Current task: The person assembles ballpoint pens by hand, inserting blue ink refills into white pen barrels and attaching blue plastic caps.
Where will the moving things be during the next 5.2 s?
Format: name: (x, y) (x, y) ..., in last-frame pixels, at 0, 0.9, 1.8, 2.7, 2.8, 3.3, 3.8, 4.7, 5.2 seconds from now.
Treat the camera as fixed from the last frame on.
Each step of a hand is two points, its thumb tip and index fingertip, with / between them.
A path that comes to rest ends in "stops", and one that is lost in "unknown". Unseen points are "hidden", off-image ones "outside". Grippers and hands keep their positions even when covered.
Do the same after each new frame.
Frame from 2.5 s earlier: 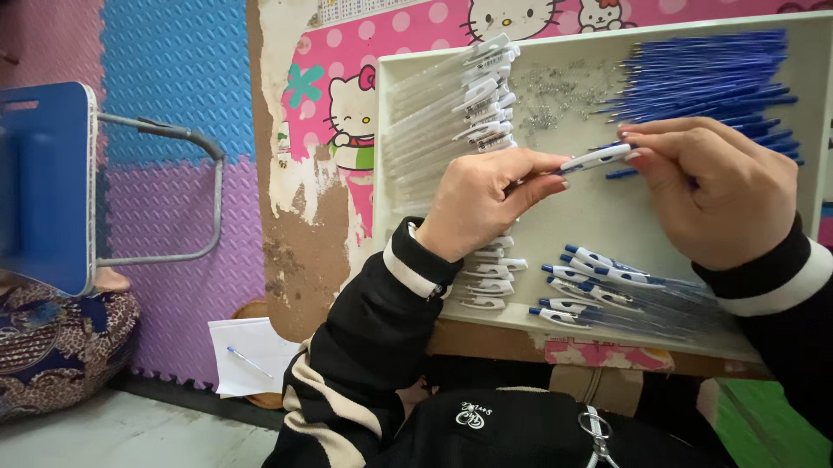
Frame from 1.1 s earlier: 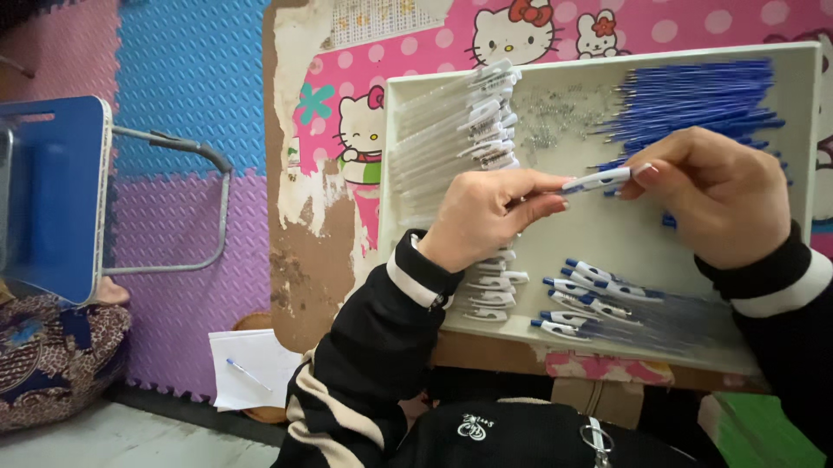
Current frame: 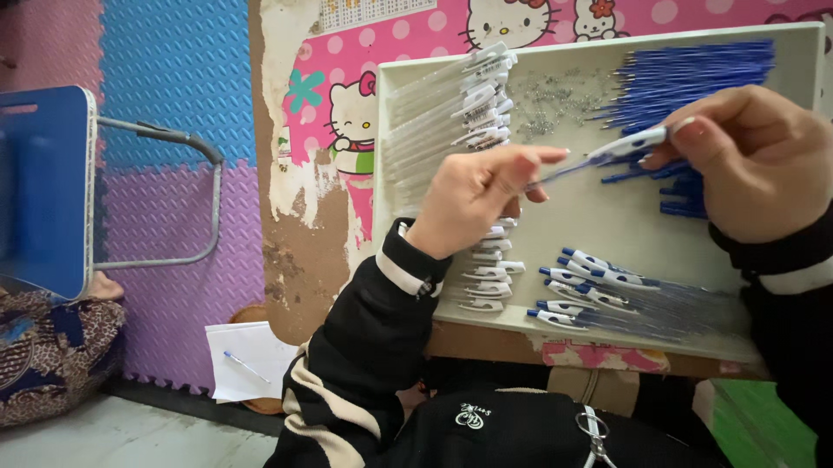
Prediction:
white and clear pen with blue button: (592, 159) (695, 258) (667, 287) stops
clear pen barrel with white clip: hidden hidden (507, 157) (542, 156) (542, 156) (510, 123) (482, 110) (532, 164) (537, 170)
thin blue ink refill: hidden hidden hidden hidden hidden (656, 80) (530, 145) (668, 121) (657, 123)
left hand: (528, 165)/(560, 158) (537, 187)/(524, 188) (510, 157)/(516, 149) (534, 164)/(559, 140) (534, 164)/(559, 138) (501, 136)/(516, 101) (478, 123)/(489, 91) (533, 165)/(555, 151) (536, 174)/(560, 155)
right hand: (678, 113)/(668, 126) (596, 250)/(609, 242) (647, 132)/(658, 126) (683, 140)/(680, 135) (682, 134)/(685, 130) (668, 106)/(683, 90) (528, 176)/(551, 157) (628, 180)/(639, 189) (622, 184)/(628, 188)

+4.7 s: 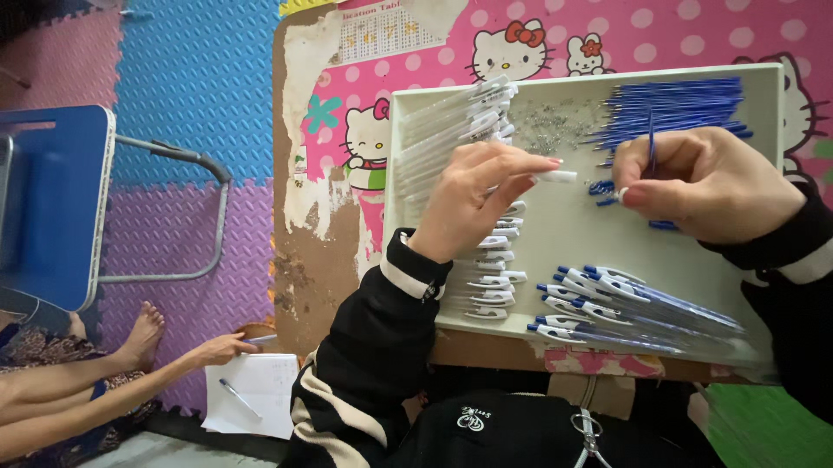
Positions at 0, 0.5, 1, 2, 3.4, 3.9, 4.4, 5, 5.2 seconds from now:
clear pen barrel with white clip: (534, 178) (539, 183) (545, 187) (544, 172) (556, 178) (560, 187) (564, 184) (570, 189) (571, 186)
thin blue ink refill: (651, 143) (642, 145) (631, 145) (594, 160) hidden hidden hidden hidden hidden
blue plastic pen cap: hidden hidden hidden hidden (608, 175) (610, 180) (618, 177) (625, 179) (632, 178)
left hand: (535, 179)/(555, 166) (537, 187)/(559, 171) (540, 187)/(563, 175) (538, 179)/(559, 158) (547, 185)/(569, 164) (552, 194)/(576, 173) (556, 194)/(578, 169) (565, 198)/(586, 175) (565, 195)/(585, 174)
right hand: (618, 194)/(628, 202) (613, 198)/(619, 202) (596, 183)/(602, 194) (609, 146)/(594, 147) (625, 171)/(614, 167) (624, 171)/(613, 167) (637, 161)/(621, 161) (644, 155)/(633, 156) (624, 168)/(630, 161)

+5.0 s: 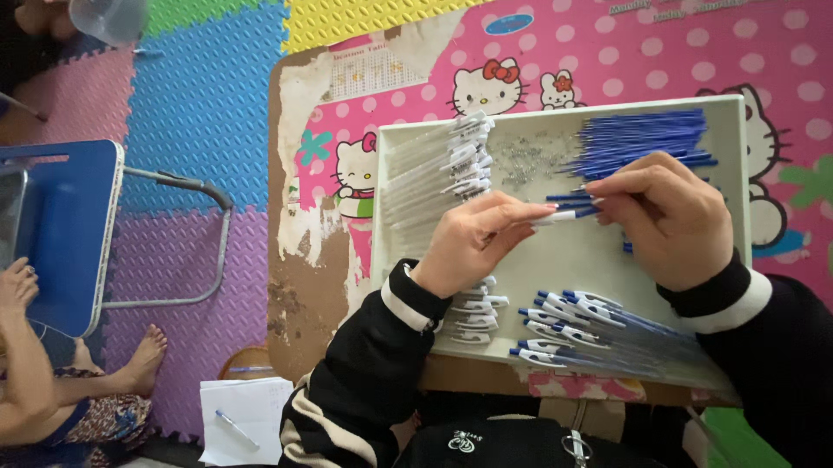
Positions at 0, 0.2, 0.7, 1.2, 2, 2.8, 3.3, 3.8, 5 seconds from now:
clear pen barrel with white clip: (536, 221) (539, 218) (527, 207) (527, 211) (535, 209) (530, 215) (534, 216) (539, 216) (611, 233)
blue plastic pen cap: (590, 211) (595, 209) (594, 192) (588, 195) (588, 198) (587, 202) (589, 203) (589, 206) hidden
left hand: (533, 229)/(550, 208) (533, 226)/(550, 207) (525, 218)/(538, 195) (527, 220)/(539, 197) (531, 227)/(539, 199) (533, 230)/(536, 210) (534, 234)/(539, 211) (537, 236)/(539, 213) (525, 239)/(535, 218)
right hand: (606, 188)/(595, 189) (588, 200)/(591, 194) (620, 184)/(635, 184) (603, 189)/(603, 187) (595, 196)/(596, 191) (592, 196)/(593, 196) (591, 199)/(588, 195) (588, 204)/(591, 199) (691, 196)/(665, 190)

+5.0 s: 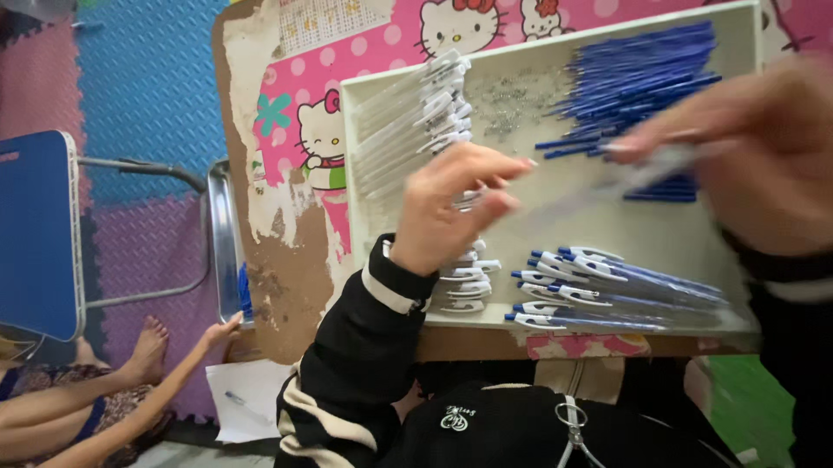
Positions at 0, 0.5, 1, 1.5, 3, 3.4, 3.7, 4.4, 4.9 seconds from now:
clear pen barrel with white clip: (614, 186) (623, 266) (634, 271) stops
clear pen barrel with white clip: hidden hidden hidden (476, 197) (498, 167) (494, 163) (498, 153) (491, 154) (491, 153)
left hand: (513, 201)/(524, 174) (474, 159)/(471, 161) (474, 200)/(462, 195) (482, 200)/(471, 190) (505, 175)/(514, 151) (498, 165)/(511, 142) (495, 163)/(511, 141) (490, 164)/(503, 127) (491, 163)/(502, 128)
right hand: (710, 131)/(678, 127) (606, 266)/(585, 244) (659, 173)/(644, 157) (511, 158)/(536, 136) (539, 156)/(537, 145) (603, 79)/(598, 69) (627, 79)/(635, 73) (621, 81)/(628, 80) (621, 79)/(622, 82)

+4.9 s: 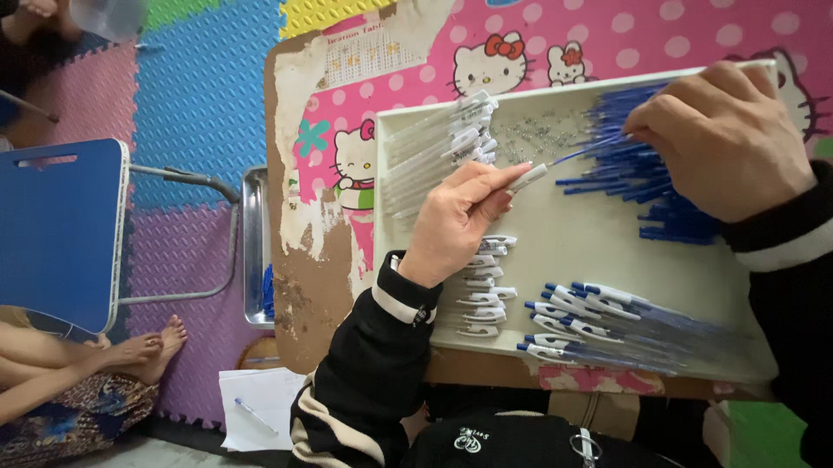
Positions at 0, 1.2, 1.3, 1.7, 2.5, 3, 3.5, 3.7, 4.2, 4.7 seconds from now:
clear pen barrel with white clip: (510, 186) (529, 201) stops
thin blue ink refill: (594, 148) (568, 185) hidden hidden hidden hidden hidden hidden hidden hidden
blue plastic pen cap: hidden hidden hidden (583, 190) (581, 178) (595, 168) (586, 173) (583, 174) (574, 180) (575, 177)
left hand: (510, 195)/(522, 163) (524, 209)/(541, 180) (523, 207)/(540, 179) (519, 202)/(535, 174) (520, 203)/(536, 175) stops
right hand: (638, 124)/(639, 127) (571, 185)/(571, 177) (577, 188)/(571, 181) (586, 187)/(601, 185) (585, 173)/(596, 163) (603, 165)/(618, 140) (586, 172)/(620, 167) (585, 177)/(613, 170) (581, 181)/(607, 176) (583, 175)/(590, 171)

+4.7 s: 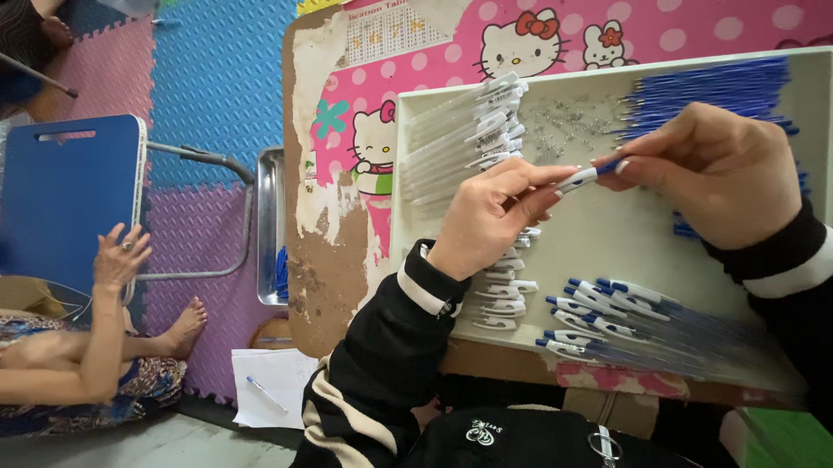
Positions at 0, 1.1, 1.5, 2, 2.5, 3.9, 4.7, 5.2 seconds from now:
clear pen barrel with white clip: (553, 189) (571, 189) (576, 199) (576, 203) (573, 204) (703, 311) stops
blue plastic pen cap: (612, 166) (638, 148) (642, 150) (640, 153) (633, 158) (625, 281) stops
left hand: (554, 194)/(572, 169) (552, 200)/(577, 171) (557, 210)/(579, 191) (557, 214)/(579, 195) (557, 219)/(579, 199) (511, 212)/(510, 209) (521, 212)/(521, 201) (536, 202)/(535, 195)
right hand: (620, 165)/(628, 161) (638, 145)/(636, 140) (642, 146)/(643, 140) (643, 147)/(652, 150) (634, 158)/(631, 153) (685, 247)/(659, 233) (615, 199)/(613, 196) (696, 455)/(657, 414)

